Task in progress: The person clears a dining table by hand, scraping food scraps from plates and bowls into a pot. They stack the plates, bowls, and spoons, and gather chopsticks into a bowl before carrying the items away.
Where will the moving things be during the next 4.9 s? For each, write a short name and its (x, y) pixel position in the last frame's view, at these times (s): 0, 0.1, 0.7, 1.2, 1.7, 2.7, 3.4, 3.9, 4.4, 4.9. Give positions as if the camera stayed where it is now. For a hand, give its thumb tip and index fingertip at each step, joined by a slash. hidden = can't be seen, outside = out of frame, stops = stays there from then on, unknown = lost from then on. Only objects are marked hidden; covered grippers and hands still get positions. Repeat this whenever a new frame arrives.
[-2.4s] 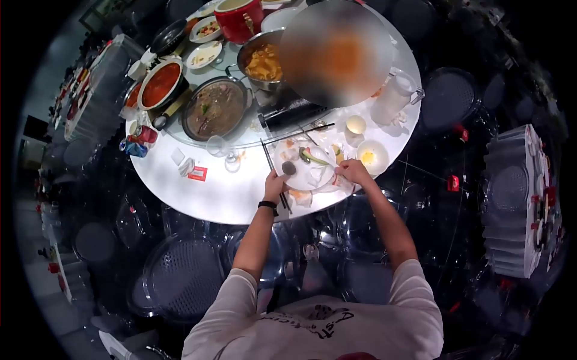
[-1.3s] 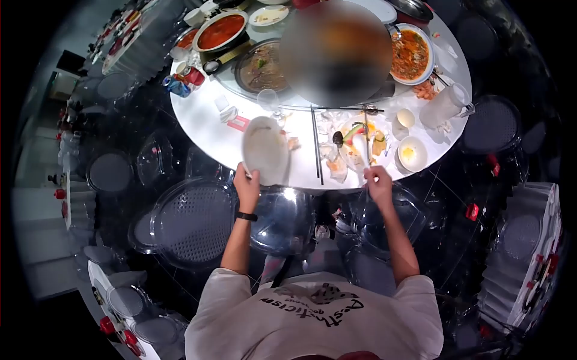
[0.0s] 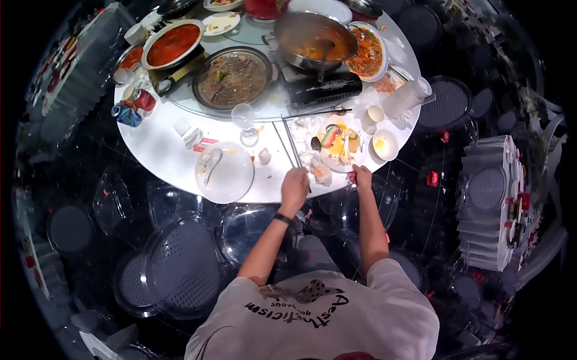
white plate with orange sauce smears: (338, 147) (338, 147) (340, 152) (345, 154) (344, 138) (369, 141) (370, 142) (291, 165) (237, 173) (219, 176)
white ceramic spoon: (212, 164) (212, 164) (212, 164) (212, 164) (212, 164) (212, 164) (212, 164) (212, 164) (205, 154) (267, 162)
sauce-stained white ceramic spoon: (347, 144) (347, 144) (342, 144) (210, 160) (207, 165) (207, 165) (207, 165) (207, 165) (199, 157) (254, 166)
pair of black chopsticks: (320, 113) (320, 113) (320, 113) (320, 113) (320, 113) (337, 111) (326, 162) (190, 189) (194, 183) (243, 187)
left hand: (305, 177)/(305, 174) (329, 161)/(330, 158) (337, 148)/(335, 148) (206, 172)/(208, 175) (297, 154)/(295, 149) (342, 110)/(341, 108) (327, 171)/(331, 163) (206, 196)/(200, 193) (202, 176)/(201, 175) (249, 189)/(247, 185)
right hand: (354, 164)/(353, 167) (351, 167)/(350, 168) (344, 175)/(343, 175) (354, 175)/(351, 173) (356, 164)/(361, 161) (376, 164)/(376, 161) (376, 168)/(378, 165) (316, 184)/(312, 181) (252, 186)/(250, 186) (385, 158)/(383, 164)

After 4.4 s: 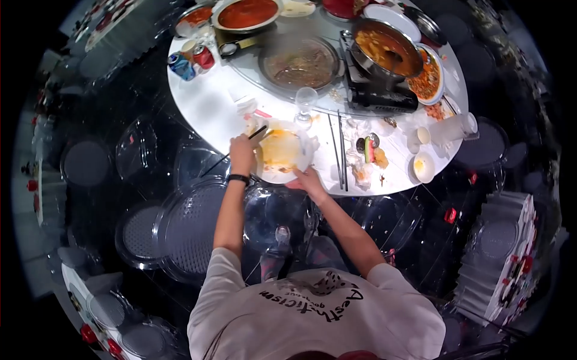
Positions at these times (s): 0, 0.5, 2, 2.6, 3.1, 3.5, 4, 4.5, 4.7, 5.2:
white plate with orange sauce smears: (283, 152) (264, 151) stops
small white bowl: (423, 167) (424, 168) (272, 145) stops
white ceramic spoon: (258, 124) (323, 148) (256, 168) (250, 156) (248, 147) (246, 150) hidden hidden hidden hidden
sauce-stained white ceramic spoon: (251, 126) (309, 149) (251, 171) (246, 157) (244, 144) (242, 147) hidden hidden hidden hidden
pair of black chopsticks: (236, 149) (293, 166) (243, 200) (238, 186) (241, 160) (265, 193) (315, 174) (407, 186) (435, 204) (448, 150)
pair of black chopsticks: (340, 151) (340, 151) (344, 126) (317, 93) (342, 109) (345, 142) (359, 135) (413, 183) (435, 204) (448, 150)
clear wine glass: (305, 104) (305, 104) (305, 104) (306, 105) (328, 128) (335, 157) (329, 138) stops
left hand: (249, 145)/(248, 143) (298, 169)/(297, 165) (256, 195)/(249, 189) (248, 177)/(244, 176) (251, 160)/(241, 155) (277, 204)/(287, 188) (312, 204)/(333, 192) (318, 217)/(328, 204) (339, 226)/(346, 216) (359, 189)/(364, 181)
right hand: (296, 169)/(293, 169) (421, 179)/(417, 184) (344, 132)/(345, 132) (316, 99)/(320, 102) (342, 121)/(341, 125) (347, 154)/(346, 159) (346, 146)/(351, 145) (407, 177)/(398, 173) (458, 192)/(455, 188) (456, 133)/(454, 136)

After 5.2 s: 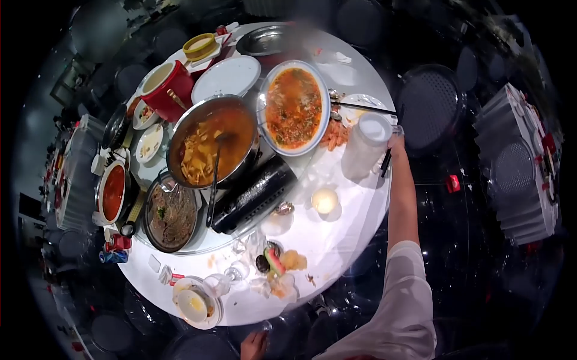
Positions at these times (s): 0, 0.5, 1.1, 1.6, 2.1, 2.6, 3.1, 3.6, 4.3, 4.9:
white plate, lightly stained: hidden hidden hidden hidden hidden hidden hidden (209, 314) (186, 316) hidden
white plate with orange sauce smears: (197, 305) (197, 305) (197, 305) (197, 305) (197, 305) (197, 305) (197, 305) (197, 303) (177, 305) (147, 284)
white plate with yellow spots: (362, 111) (383, 98) (356, 167) (252, 336) (204, 351) (149, 306) (138, 311) (124, 316) stops
small white bowl: (192, 305) (192, 305) (192, 305) (192, 305) (192, 305) (192, 305) (192, 305) (192, 304) (173, 307) (143, 280)
white ceramic spoon: hidden hidden hidden hidden hidden hidden hidden (187, 307) (171, 310) hidden
sauce-stained white ceramic spoon: hidden hidden hidden hidden hidden hidden hidden (182, 306) (165, 306) hidden
pair of black chopsticks: (387, 160) (411, 121) (453, 152) (314, 320) (251, 345) (172, 299) (179, 354) (226, 329) (242, 307) (234, 296)
pair of black chopsticks: (387, 160) (411, 121) (458, 144) (315, 317) (250, 342) (171, 297) (179, 354) (225, 327) (241, 304) (232, 292)
pair of black chopsticks: (364, 107) (381, 89) (332, 185) outside outside outside outside (213, 339) (228, 318) (219, 306)
left hand: (280, 312)/(281, 302) (274, 343)/(275, 336) (329, 248)/(332, 213) outside outside outside outside (202, 325)/(199, 321) (181, 328)/(176, 322) (151, 301)/(149, 298)
right hand: (382, 132)/(383, 137) (403, 112)/(406, 115) (422, 169)/(439, 174) (295, 326)/(305, 325) (241, 349)/(248, 348) (166, 301)/(170, 299) (168, 351)/(176, 355) (215, 322)/(222, 331) (234, 300)/(239, 310) (224, 294)/(228, 294)

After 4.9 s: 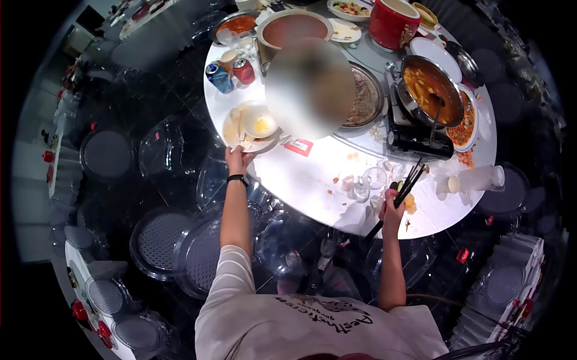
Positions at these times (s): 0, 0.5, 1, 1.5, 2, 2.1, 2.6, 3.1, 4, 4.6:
white plate with orange sauce smears: (249, 128) (251, 128) (254, 133) (250, 168) (171, 306) (161, 322) (126, 330) (82, 280) (63, 137) (101, 64)
white plate with yellow spots: (269, 142) (266, 143) (276, 154) (280, 205) hidden hidden hidden hidden hidden hidden
small white bowl: (260, 121) (260, 121) (266, 122) (262, 151) (163, 307) (155, 325) (116, 328) (73, 274) (61, 132) (100, 61)
white ceramic spoon: hidden hidden (248, 139) (242, 173) (164, 312) (157, 327) (125, 333) (83, 284) (60, 139) (97, 62)
sauce-stained white ceramic spoon: hidden hidden (243, 129) (234, 165) (149, 305) (144, 321) (119, 332) (80, 284) (59, 136) (98, 58)
pair of black chopsticks: (398, 198) (383, 190) (389, 197) (395, 220) (320, 302) (278, 325) (137, 322) (82, 245) (72, 135) (86, 87)
pair of black chopsticks: (400, 194) (383, 188) (389, 193) (396, 217) (320, 300) (278, 324) (135, 321) (82, 245) (71, 134) (85, 86)
pair of black chopsticks: (398, 198) (383, 190) (389, 197) (395, 220) (320, 302) (278, 325) (137, 322) (82, 245) (72, 135) (86, 87)
clear wine glass: (371, 182) (371, 182) (373, 199) (374, 227) (299, 306) (267, 325) (143, 322) (86, 246) (77, 131) (93, 82)
left hand: (242, 146)/(239, 142) (243, 145)/(242, 143) (248, 152)/(246, 142) (243, 198)/(240, 184) (174, 331)/(167, 313) (167, 344)/(159, 328) (135, 345)/(130, 335) (87, 293)/(86, 286) (59, 148)/(61, 141) (91, 71)/(97, 65)
right hand: (389, 192)/(389, 194) (377, 183)/(378, 181) (381, 206)/(380, 202) (383, 235)/(384, 223) (311, 316)/(306, 301) (274, 335)/(268, 322) (141, 328)/(139, 320) (81, 246)/(82, 243) (71, 135)/(75, 132) (87, 84)/(91, 82)

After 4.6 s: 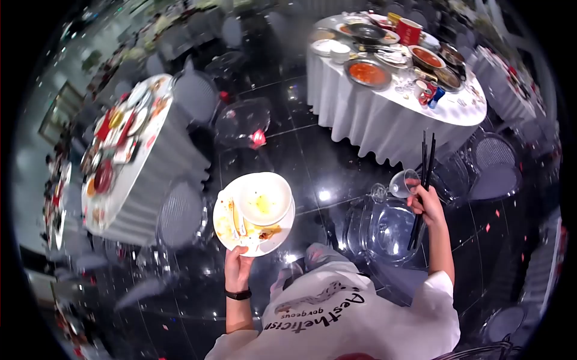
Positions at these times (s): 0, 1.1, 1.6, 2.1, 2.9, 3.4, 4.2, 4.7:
white plate with orange sauce smears: (253, 216) (308, 35) (322, 32) (316, 27) (328, 44) stops
small white bowl: (265, 199) (314, 43) (327, 38) (319, 34) (338, 44) (340, 39) (341, 51) (341, 51)
white ceramic spoon: (240, 220) (301, 34) (316, 30) (309, 25) (327, 43) (331, 45) (339, 38) (397, 54)
sauce-stained white ceramic spoon: (229, 211) (299, 29) (315, 26) (308, 21) (326, 40) (329, 43) (337, 36) (396, 53)
pair of black chopsticks: (422, 191) (402, 85) (395, 57) (360, 43) (346, 36) (347, 30) (368, 48) (380, 54)
pair of black chopsticks: (424, 188) (403, 84) (396, 56) (360, 43) (346, 36) (347, 30) (368, 48) (380, 54)
pair of black chopsticks: (422, 191) (402, 86) (395, 56) (360, 42) (345, 35) (347, 30) (368, 46) (380, 51)
clear wine glass: (399, 185) (399, 88) stops
left hand: (244, 249)/(239, 229) (296, 35)/(298, 36) (313, 31)/(314, 33) (307, 26)/(308, 27) (318, 41)/(322, 43) (318, 43)/(319, 43) (332, 35)/(333, 35) (390, 51)/(392, 48)
right hand: (414, 189)/(407, 183) (405, 76)/(405, 84) (397, 54)/(393, 56) (355, 39)/(355, 41) (342, 36)/(347, 40) (343, 31)/(346, 33) (361, 44)/(364, 49) (374, 49)/(374, 52)

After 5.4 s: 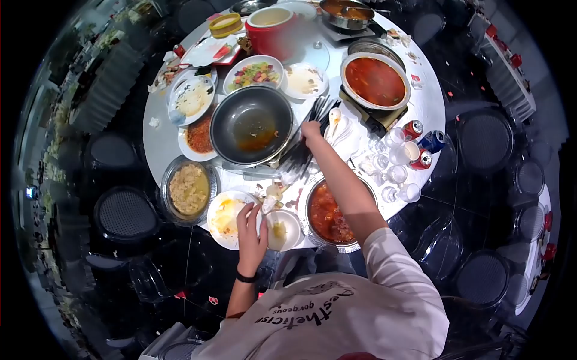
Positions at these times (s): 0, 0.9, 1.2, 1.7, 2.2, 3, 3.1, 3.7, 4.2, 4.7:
pair of black chopsticks: (311, 130) (305, 142) stops
pair of black chopsticks: (311, 130) (305, 142) stops
pair of black chopsticks: (311, 130) (305, 142) (309, 138) hidden hidden hidden hidden hidden hidden hidden
left hand: (265, 221)/(260, 205) (205, 246)/(201, 233) (202, 245)/(198, 234) (206, 247)/(203, 237) (231, 261)/(228, 250) (385, 235)/(385, 224) (384, 227)/(383, 216) (418, 193)/(412, 188) (446, 212)/(441, 212) (445, 207)/(440, 206)
right hand: (302, 125)/(308, 126) (304, 122)/(310, 121) (306, 127)/(313, 124) (310, 138)/(317, 137) (396, 257)/(398, 254) (461, 208)/(460, 201) (460, 195)/(459, 188) (408, 31)/(407, 26) (382, 15)/(379, 10) (383, 18)/(383, 17)

